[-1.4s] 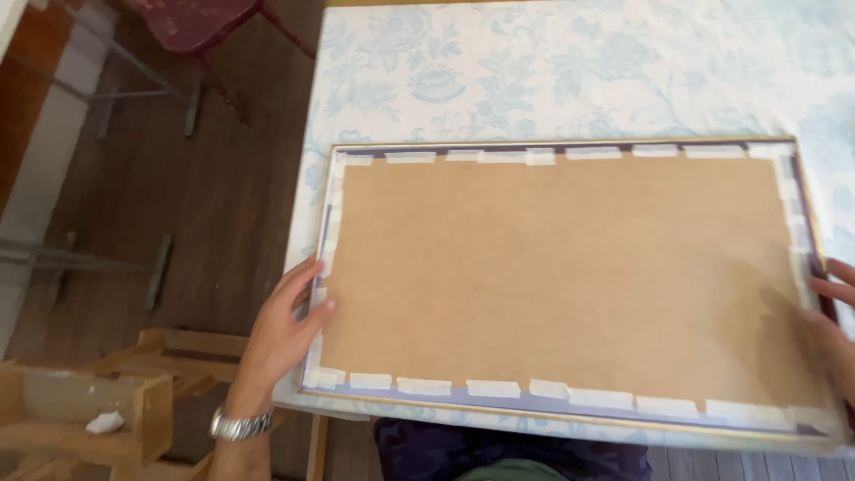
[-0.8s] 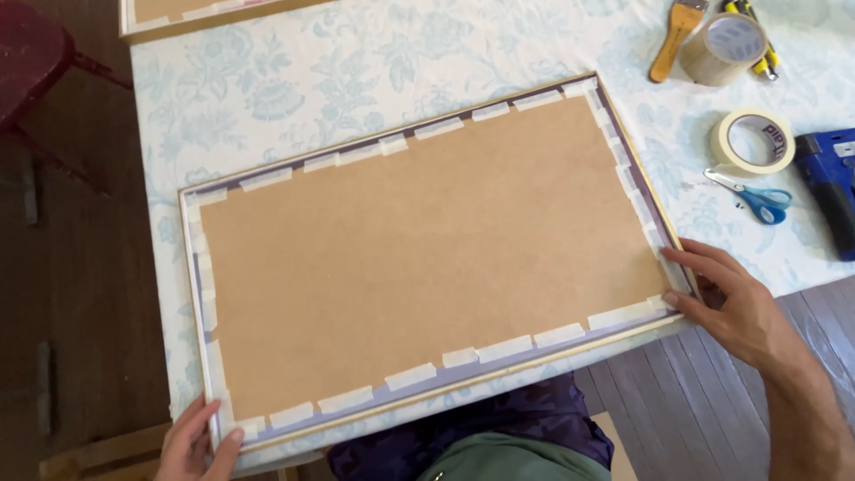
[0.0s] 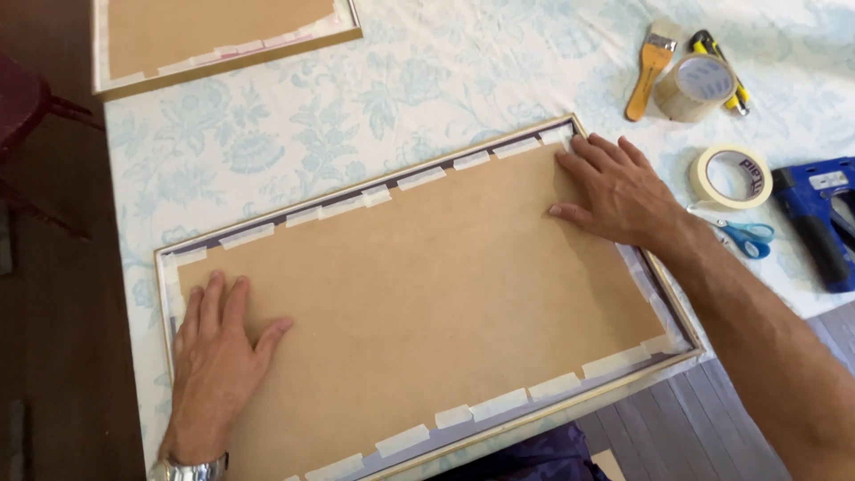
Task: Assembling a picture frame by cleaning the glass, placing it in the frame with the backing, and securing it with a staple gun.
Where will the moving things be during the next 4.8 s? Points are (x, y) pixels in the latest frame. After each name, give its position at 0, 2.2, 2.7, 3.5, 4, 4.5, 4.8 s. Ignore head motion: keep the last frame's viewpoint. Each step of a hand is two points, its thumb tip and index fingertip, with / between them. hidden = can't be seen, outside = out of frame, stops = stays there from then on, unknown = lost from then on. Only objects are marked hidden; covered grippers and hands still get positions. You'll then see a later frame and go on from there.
cream masking tape roll: (731, 176) (245, 369) (127, 303) (202, 254) (219, 245) (221, 248) (216, 253)
blue staple gun: (820, 214) (845, 204) (593, 225) (215, 257) (201, 265) (197, 268) (191, 272)
left hand: (285, 323)/(241, 281) (271, 417)/(240, 360) (169, 307)/(144, 302) (201, 286)/(172, 277) (191, 292)/(165, 293) (192, 291)/(165, 288) (195, 289)/(167, 282)
right hand: (549, 209)/(557, 150) (698, 230)/(706, 191) unknown

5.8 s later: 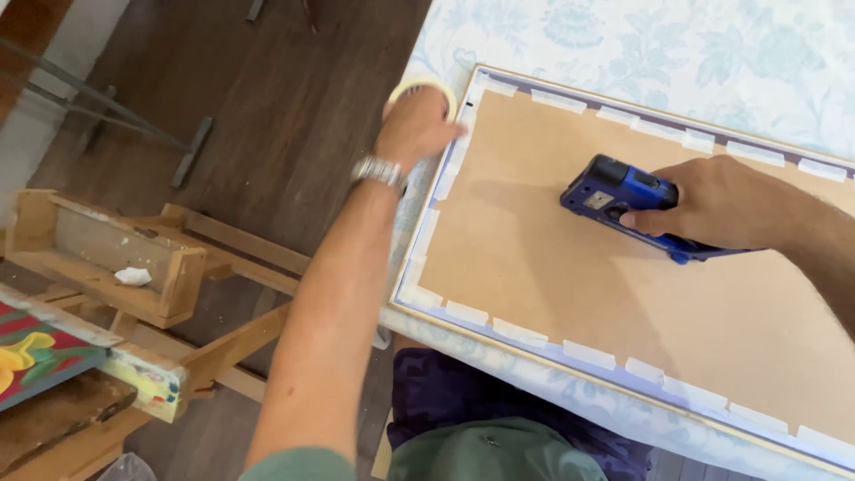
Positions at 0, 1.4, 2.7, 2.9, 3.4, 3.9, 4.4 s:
cream masking tape roll: (422, 103) (401, 149) (401, 159) (374, 218) (369, 231) stops
blue staple gun: (631, 208) (501, 174) (626, 264) (584, 275) (460, 270) (472, 271) (456, 266)
left hand: (460, 131)/(435, 130) (446, 186)/(427, 165) (438, 186)/(416, 187) (417, 255)/(402, 248) (420, 276)/(397, 250) (424, 278)/(395, 255) (423, 273)/(399, 248)
right hand: (628, 217)/(652, 226) (496, 182)/(532, 185) (622, 274)/(648, 277) (585, 287)/(607, 285) (461, 289)/(492, 291) (478, 288)/(507, 288) (467, 286)/(495, 296)

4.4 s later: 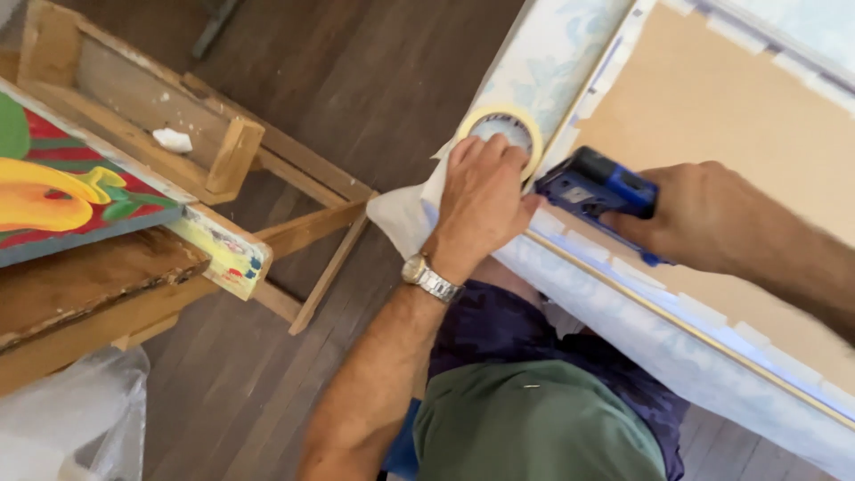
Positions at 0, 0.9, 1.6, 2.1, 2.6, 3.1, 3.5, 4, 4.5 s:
cream masking tape roll: (500, 143) (526, 135) outside outside outside outside outside outside outside
blue staple gun: (604, 200) (706, 269) (706, 269) (656, 270) (744, 245) outside outside outside outside
left hand: (549, 203)/(526, 171) (538, 157)/(530, 145) (807, 370)/(735, 385) (594, 260)/(628, 286) unknown
right hand: (616, 223)/(643, 240) (830, 269)/(841, 184) outside outside outside outside outside outside outside

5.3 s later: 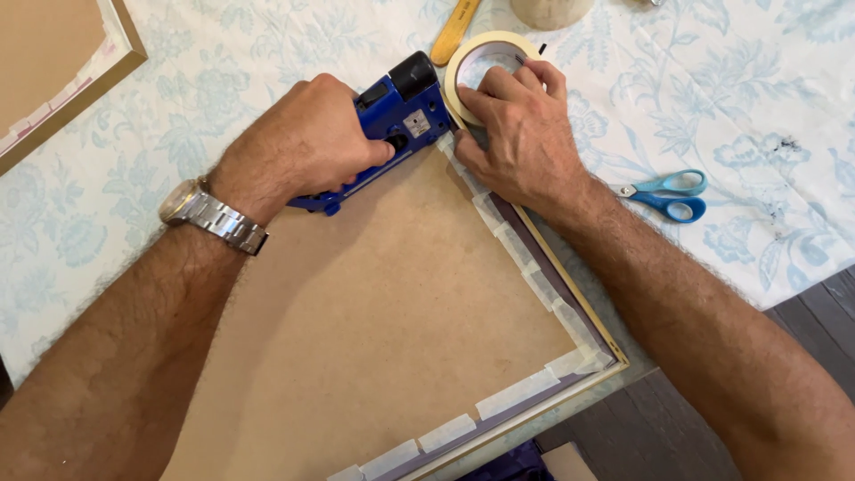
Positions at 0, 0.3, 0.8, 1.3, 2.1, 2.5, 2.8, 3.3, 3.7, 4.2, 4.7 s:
cream masking tape roll: (494, 77) (494, 81) (495, 81) (534, 132) (560, 162) (565, 163) (566, 166) (560, 164) (553, 156) (592, 227) (629, 250)
blue staple gun: (385, 131) (379, 134) (264, 333) (301, 327) (456, 214) (447, 208) (448, 213) (433, 219) (321, 314) (341, 351) (418, 343)
left hand: (380, 153)/(348, 162) (381, 159)/(342, 167) (255, 374)/(245, 380) (286, 383)/(276, 382) (451, 252)/(419, 260) (452, 250)/(417, 251) (454, 249)/(420, 257) (430, 272)/(393, 279) (313, 366)/(292, 381) (326, 408)/(306, 422) (417, 408)/(391, 404)
right hand: (466, 128)/(468, 112) (465, 131)/(469, 113) (464, 119)/(480, 108) (486, 201)/(510, 157) (521, 216)/(535, 196) (526, 218)/(539, 194) (528, 218)/(540, 199) (513, 214)/(536, 197) (507, 191)/(536, 191) (553, 249)/(563, 259) (596, 295)/(604, 272)

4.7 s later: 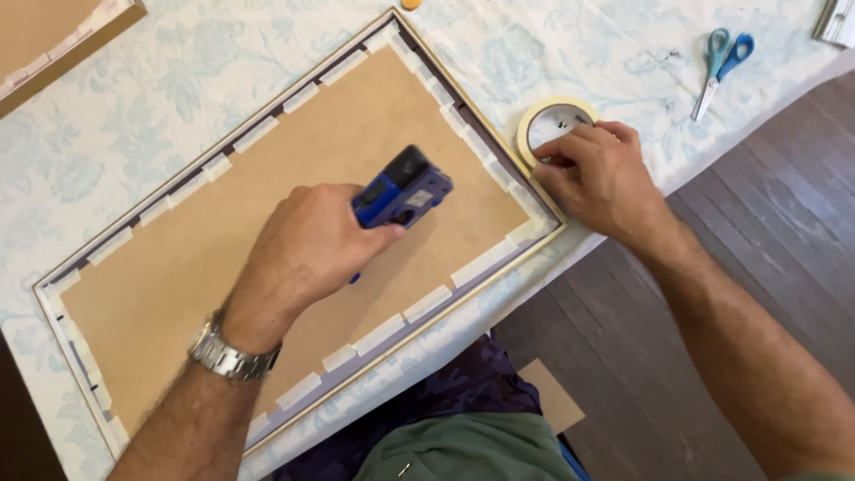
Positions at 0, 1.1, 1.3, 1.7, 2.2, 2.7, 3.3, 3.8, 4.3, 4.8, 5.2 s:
cream masking tape roll: (560, 134) (581, 132) (582, 131) (578, 131) (579, 133) (578, 135) (567, 145) (524, 154) (569, 157) outside (234, 21)
blue staple gun: (397, 200) (488, 185) (488, 185) (484, 186) (486, 184) (489, 184) (320, 268) (197, 370) (137, 402) (177, 354) (228, 219)
left hand: (399, 232)/(377, 241) (484, 213)/(456, 220) (481, 213)/(455, 222) (480, 215)/(455, 219) (478, 211)/(454, 218) (483, 207)/(455, 222) (355, 285)/(345, 266) (215, 393)/(220, 383) (128, 409)/(169, 394) (187, 378)/(210, 349) (222, 236)/(264, 235)
right hand: (538, 173)/(544, 159) (531, 186)/(542, 160) (533, 186)/(543, 158) (531, 184)/(541, 158) (530, 184)/(539, 162) (534, 184)/(537, 165) (520, 172)/(541, 171) (526, 185)/(544, 181) (597, 203)/(596, 178) outside (328, 103)/(365, 137)

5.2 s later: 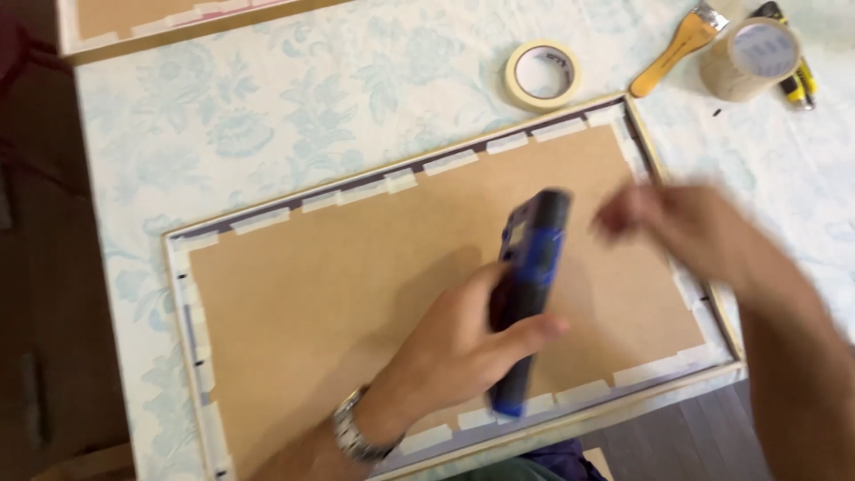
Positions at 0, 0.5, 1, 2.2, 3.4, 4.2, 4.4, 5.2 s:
cream masking tape roll: (542, 73) (545, 68) (537, 70) (540, 67) (406, 115) (408, 119) (406, 117) (372, 130)
blue staple gun: (530, 287) (676, 227) (606, 154) (613, 205) (458, 210) (449, 203) (453, 202) (497, 286)
left hand: (569, 324)/(538, 305) (558, 121)/(561, 84) (557, 121)/(554, 100) (564, 123)/(548, 108) (438, 168)/(422, 154) (437, 168)/(422, 153) (437, 165)/(418, 153) (401, 176)/(380, 163)
right hand: (628, 193)/(607, 219) (668, 210)/(654, 233) (597, 135)/(605, 174) (604, 199)/(624, 226) (451, 204)/(451, 238) (446, 202)/(447, 234) (449, 199)/(460, 238) (480, 292)/(486, 308)

